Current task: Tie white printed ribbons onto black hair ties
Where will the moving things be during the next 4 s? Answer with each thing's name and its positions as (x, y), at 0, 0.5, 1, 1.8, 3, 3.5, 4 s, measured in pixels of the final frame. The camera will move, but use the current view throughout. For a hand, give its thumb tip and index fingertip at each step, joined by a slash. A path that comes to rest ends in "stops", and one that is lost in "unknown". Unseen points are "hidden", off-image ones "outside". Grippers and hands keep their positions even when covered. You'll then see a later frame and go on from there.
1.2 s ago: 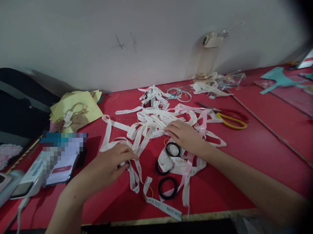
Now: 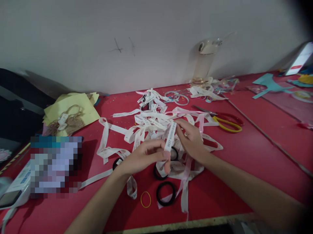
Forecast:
white printed ribbon: (170, 136) (165, 145) (164, 149) (155, 138) (161, 161) (138, 142) (132, 147)
left hand: (171, 152)/(168, 159) (166, 156)/(167, 158) (167, 156)/(171, 152) (146, 138)/(145, 135) (172, 170)/(188, 176) (148, 140)/(155, 121) (133, 136)/(158, 131)
right hand: (177, 126)/(170, 126) (171, 137)/(162, 126) (170, 150)/(158, 140) (166, 145)/(157, 139) (163, 154)/(158, 150) (157, 155)/(155, 147) (162, 144)/(159, 151)

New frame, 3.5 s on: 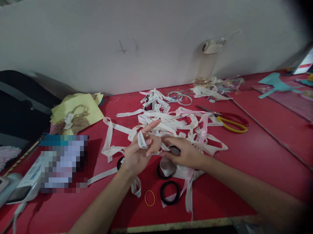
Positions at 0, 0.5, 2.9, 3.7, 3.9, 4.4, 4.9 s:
white printed ribbon: (142, 140) (137, 146) (141, 146) (152, 156) (150, 155) (146, 140) (151, 141)
left hand: (152, 139)/(160, 120) (138, 134)/(163, 130) (154, 148)/(169, 133) (165, 162)/(181, 161) (156, 143)/(186, 159) (155, 134)/(159, 119) (153, 130)/(157, 120)
right hand: (161, 153)/(159, 146) (166, 143)/(163, 150) unknown

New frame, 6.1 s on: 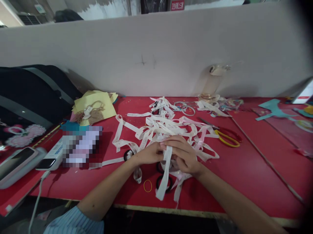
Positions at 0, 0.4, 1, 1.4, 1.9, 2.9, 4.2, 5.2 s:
white printed ribbon: (167, 159) (163, 149) (153, 144) (150, 139) (156, 145) (158, 143) (164, 144) (157, 138)
left hand: (170, 158)/(169, 160) (171, 163)/(176, 158) (156, 131)/(176, 156) (157, 130)/(170, 138) (163, 144)/(177, 145) (164, 141)/(167, 129) (168, 144)/(174, 129) (159, 142)/(161, 121)
right hand: (174, 154)/(162, 146) (170, 141)/(160, 137) (165, 144)/(162, 144) (164, 144)/(161, 143) unknown

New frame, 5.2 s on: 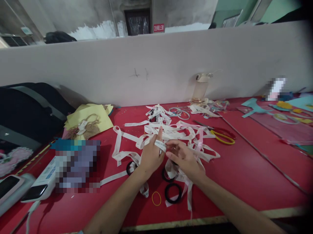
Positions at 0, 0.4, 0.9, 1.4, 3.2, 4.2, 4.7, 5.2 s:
white printed ribbon: (160, 146) (165, 147) (160, 154) (160, 151) (151, 155) (162, 146) (161, 144) (162, 142)
left hand: (162, 149)/(161, 127) (165, 155)/(173, 141) (169, 156)/(175, 145) (164, 150)/(170, 135) (167, 153)/(168, 154) (161, 150)/(166, 147) (163, 149)/(167, 138) (162, 148)/(170, 140)
right hand: (168, 154)/(167, 146) (166, 155)/(165, 156) (164, 162)/(163, 154) (169, 151)/(167, 149) (142, 158)/(135, 149) (164, 152)/(160, 150) (166, 147)/(162, 147) (169, 143)/(165, 143)

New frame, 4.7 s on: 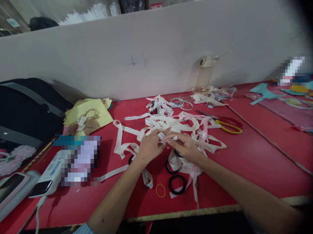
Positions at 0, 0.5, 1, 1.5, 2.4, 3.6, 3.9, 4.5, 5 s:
left hand: (165, 142)/(170, 130) (164, 141)/(173, 133) (164, 141)/(168, 144) (160, 142)/(169, 139) (165, 138)/(170, 130) (165, 140)/(173, 137) (162, 143)/(173, 137) (165, 142)/(172, 139) (176, 146)/(175, 143)
right hand: (169, 140)/(164, 140) (172, 136)/(167, 136) (170, 139)/(166, 138) (166, 142)/(165, 140) (167, 138)/(165, 138) (167, 144)/(162, 140) (165, 149)/(160, 145) (176, 147)/(166, 144) (175, 134)/(171, 132)

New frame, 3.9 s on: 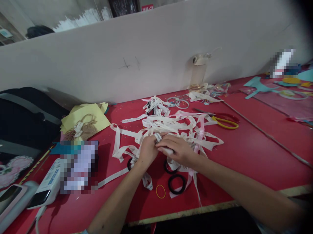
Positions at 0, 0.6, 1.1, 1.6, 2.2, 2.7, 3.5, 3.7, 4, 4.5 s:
black hair tie: (177, 151) (177, 151) (177, 151) (177, 151) (173, 143) (167, 137) (165, 139) (165, 137) (161, 135) (170, 128)
left hand: (160, 143)/(170, 137) (163, 143)/(169, 139) (173, 146)/(172, 142) (162, 135)/(161, 125) (165, 137)/(165, 127) (164, 140)/(169, 132) (166, 141)/(167, 143) (166, 139)/(162, 143) (164, 135)/(158, 140) (168, 136)/(164, 143)
right hand: (162, 149)/(156, 146) (172, 147)/(162, 144) (170, 134)/(167, 132) (173, 140)/(166, 129) (174, 140)/(169, 139) (170, 136)/(168, 134) (167, 136)/(168, 133) (172, 135)/(169, 135) (170, 144)/(164, 143) (170, 135)/(169, 136)

